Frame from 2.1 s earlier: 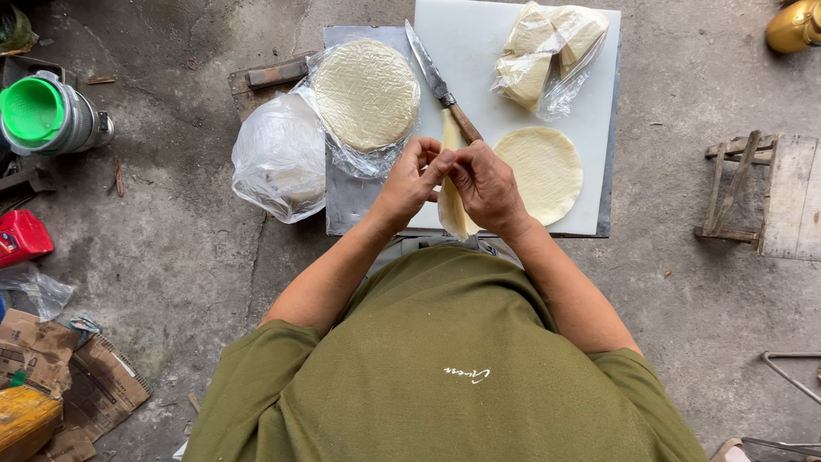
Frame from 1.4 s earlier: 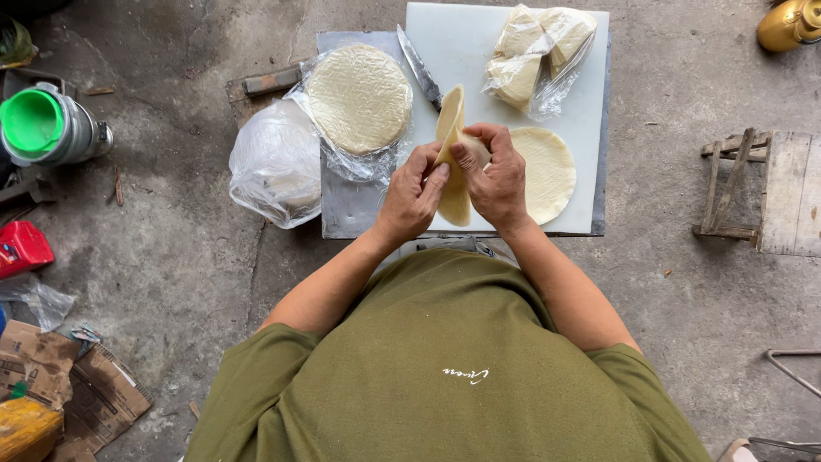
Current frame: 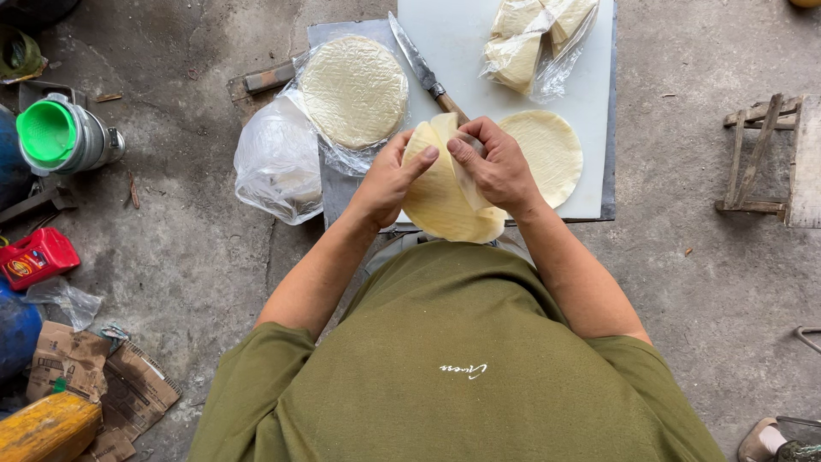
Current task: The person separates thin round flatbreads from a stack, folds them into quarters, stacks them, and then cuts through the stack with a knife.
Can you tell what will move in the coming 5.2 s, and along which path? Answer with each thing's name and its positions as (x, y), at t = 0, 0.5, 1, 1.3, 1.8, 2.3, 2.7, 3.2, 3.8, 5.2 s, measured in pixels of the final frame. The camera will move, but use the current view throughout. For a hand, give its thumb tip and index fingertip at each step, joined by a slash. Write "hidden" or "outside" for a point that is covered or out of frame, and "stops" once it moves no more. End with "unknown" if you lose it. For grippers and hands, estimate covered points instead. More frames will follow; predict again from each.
small stack of thin round flatbreads: (443, 186) (426, 162) (414, 171) (382, 165) (361, 159) (358, 161) (358, 166) (360, 166) (382, 160) (428, 158)
thin round flatbread: (467, 167) (488, 133) (512, 167) (570, 169) (516, 151) (518, 150) (511, 156) (511, 155) (520, 155) (520, 155)
left hand: (431, 147)/(433, 135) (391, 143)/(404, 130) (368, 143)/(383, 134) (336, 137)/(352, 127) (319, 132)/(331, 122) (318, 134)/(331, 124) (325, 139)/(337, 129) (329, 139)/(344, 131) (358, 130)/(371, 126) (415, 162)/(426, 150)
right hand: (453, 145)/(456, 143) (524, 119)/(520, 120) (571, 139)/(566, 141) (633, 144)/(629, 150) (487, 168)/(492, 166) (475, 170)/(483, 165) (545, 134)/(557, 124) (550, 130)/(557, 128) (465, 162)/(473, 131) (433, 161)/(424, 138)

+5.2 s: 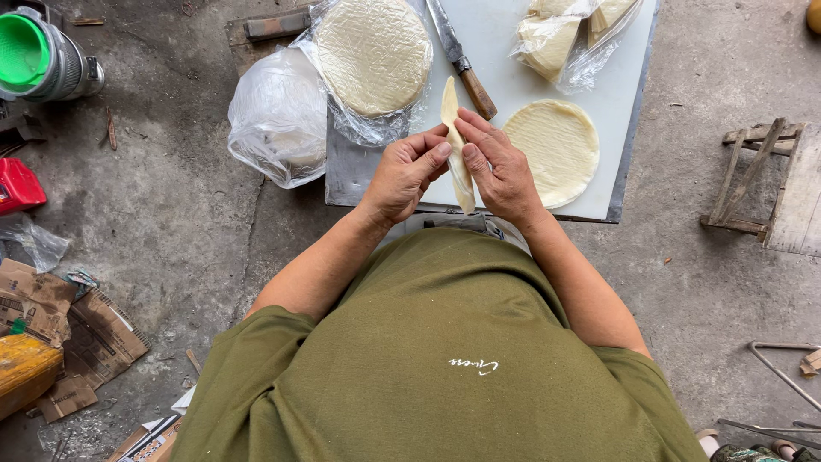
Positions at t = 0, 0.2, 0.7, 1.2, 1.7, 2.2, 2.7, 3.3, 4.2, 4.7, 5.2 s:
small stack of thin round flatbreads: (457, 144) (456, 140) (458, 135) (457, 160) (439, 140) (438, 126) (454, 145) (469, 172) (433, 143) (350, 114) (338, 128)
thin round flatbread: hidden hidden hidden hidden hidden (449, 141) (486, 142) (510, 160) (561, 152) (655, 128) (548, 138)
left hand: (442, 146)/(454, 134) (447, 147)/(458, 148) (451, 147)/(455, 150) (454, 130)/(454, 128) (430, 131)/(433, 127) (437, 140)/(441, 129) (445, 142)/(450, 131) (466, 149)/(467, 131) (377, 124)/(394, 111) (307, 98)/(322, 83) (298, 113)/(310, 100)
right hand: (464, 149)/(457, 121) (466, 150)/(459, 122) (458, 161)/(458, 137) (453, 139)/(456, 134) (452, 142)/(443, 137) (462, 137)/(462, 120) (472, 149)/(468, 146) (475, 143)/(482, 133) (606, 140)/(602, 131) (607, 126)/(605, 130) (508, 175)/(511, 168)

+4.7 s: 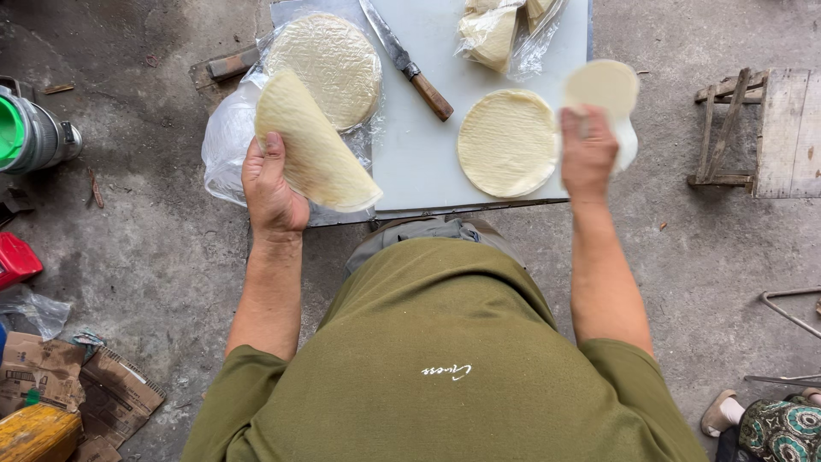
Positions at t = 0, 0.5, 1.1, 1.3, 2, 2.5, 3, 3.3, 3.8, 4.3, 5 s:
small stack of thin round flatbreads: (314, 144) (307, 158) (323, 152) (324, 155) (414, 165) (419, 160) (428, 154) (421, 158) (386, 154) (278, 141) (289, 150)
thin round flatbread: (603, 109) (507, 135) (507, 137) (506, 136) (508, 153) (508, 153) (508, 153) (508, 153) (508, 153) (508, 153) hidden
thin round flatbread: hidden hidden hidden hidden hidden hidden (447, 132) (480, 142) (506, 139) (608, 139) (507, 140)
left hand: (270, 136)/(283, 119) (265, 151)/(275, 136) (279, 145)/(291, 131) (283, 145)/(294, 133) (393, 162)/(410, 152) (423, 170)/(421, 169) (418, 155)/(424, 139) (392, 158)/(399, 135) (333, 149)/(340, 122) (252, 143)/(262, 110) (262, 156)/(263, 132)
right hand: (567, 111)/(567, 115) (484, 173)/(486, 166) (473, 179)/(476, 167) (475, 186)/(474, 174) (424, 168)/(420, 132) (453, 151)/(423, 148) (449, 146)/(442, 145) (505, 130)/(490, 122) (559, 129)/(544, 121) (606, 131)/(598, 137) (479, 180)/(485, 164)

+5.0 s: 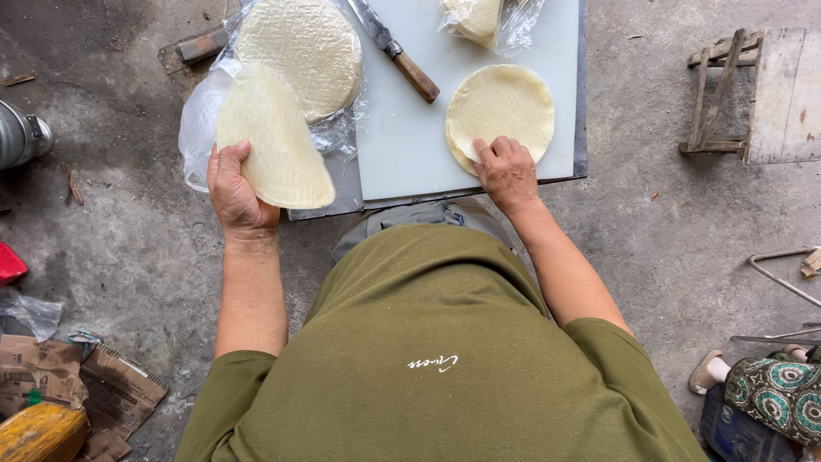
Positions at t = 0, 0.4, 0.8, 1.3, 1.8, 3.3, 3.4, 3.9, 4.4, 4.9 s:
small stack of thin round flatbreads: (271, 139) (287, 134) (401, 137) (422, 150) (437, 139) (441, 129) (436, 133) (439, 137) (432, 146) (435, 154)
thin round flatbread: (502, 117) (500, 121) (516, 131) stops
left hand: (242, 147)/(241, 120) (273, 139)/(271, 110) (406, 171)/(406, 142) (424, 177)/(428, 157) (426, 164)/(431, 143) (424, 150)/(427, 143) (425, 151)/(426, 142) (432, 164)/(428, 151) (429, 153)/(430, 147) (430, 159)/(434, 156)
right hand: (473, 160)/(479, 143) (486, 151)/(498, 134) (420, 152)/(416, 123) (437, 136)/(431, 129) (434, 165)/(437, 144) (438, 167)/(439, 161) (435, 171)/(436, 164) (438, 162)/(443, 155) (437, 175)/(439, 166) (442, 170)/(445, 163)

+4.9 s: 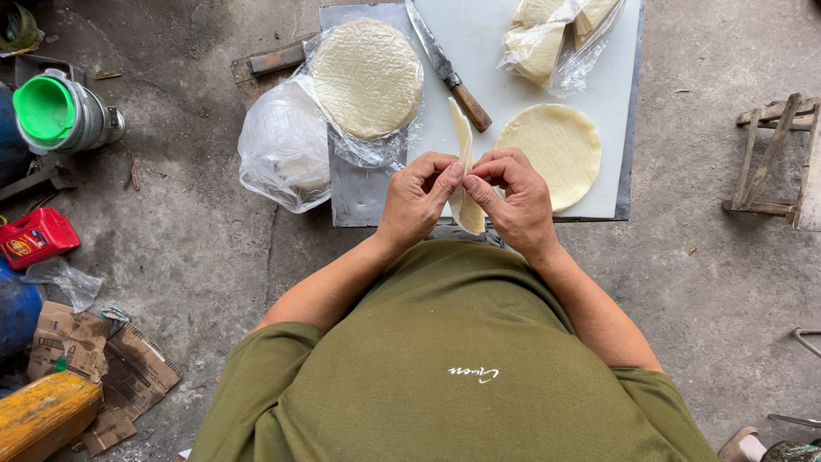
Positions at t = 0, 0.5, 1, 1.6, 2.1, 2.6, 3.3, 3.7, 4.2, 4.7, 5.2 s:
small stack of thin round flatbreads: (464, 167) (464, 171) (468, 166) (458, 152) (480, 170) (472, 170) (489, 166) (469, 180) (433, 145) (307, 145) (331, 146)
thin round flatbread: hidden hidden hidden hidden hidden (499, 155) (522, 167) (503, 174) (517, 145) (621, 159) (527, 145)
left hand: (459, 170)/(463, 169) (454, 169)/(465, 171) (460, 174)/(460, 173) (459, 157)/(455, 164) (482, 170)/(473, 172) (480, 186)/(475, 184) (464, 169)/(477, 155) (462, 142)/(466, 150) (381, 129)/(395, 135) (280, 117)/(295, 113) (290, 130)/(303, 132)
right hand: (470, 182)/(473, 176) (477, 179)/(477, 173) (495, 160)/(497, 161) (464, 179)/(470, 174) (493, 154)/(490, 155) (493, 146)/(493, 145) (528, 141)/(519, 132) (493, 151)/(495, 148) (554, 117)/(545, 118) (631, 125)/(627, 135) (491, 183)/(499, 171)

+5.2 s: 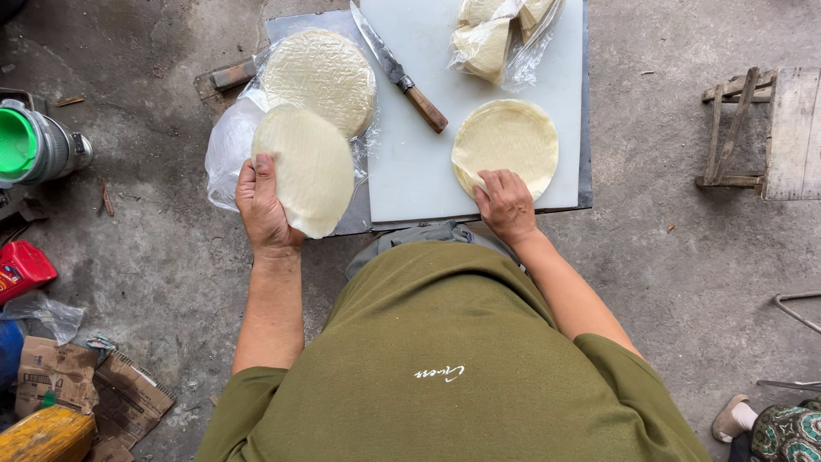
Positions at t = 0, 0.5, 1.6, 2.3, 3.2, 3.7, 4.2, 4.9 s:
small stack of thin round flatbreads: (305, 169) (310, 171) (314, 183) (355, 148) (384, 158) (407, 168) (405, 173) (350, 168)
thin round flatbread: (505, 150) (503, 156) (502, 154) (479, 174) stops
thin round flatbread: hidden hidden hidden hidden (410, 166) (417, 165) (443, 166) (497, 174)
left hand: (261, 158)/(275, 158) (273, 153)/(286, 154) (290, 162)/(302, 160) (336, 121)/(348, 118) (397, 168)/(399, 167) (393, 161)/(397, 153) (377, 137)/(394, 148) (282, 127)/(296, 138)
right hand: (474, 188)/(481, 176) (525, 132)/(534, 120) (531, 120)/(535, 109) (377, 197)/(377, 183) (412, 166)/(419, 149) (415, 159)/(418, 155) (460, 137)/(454, 137) (567, 141)/(553, 146)

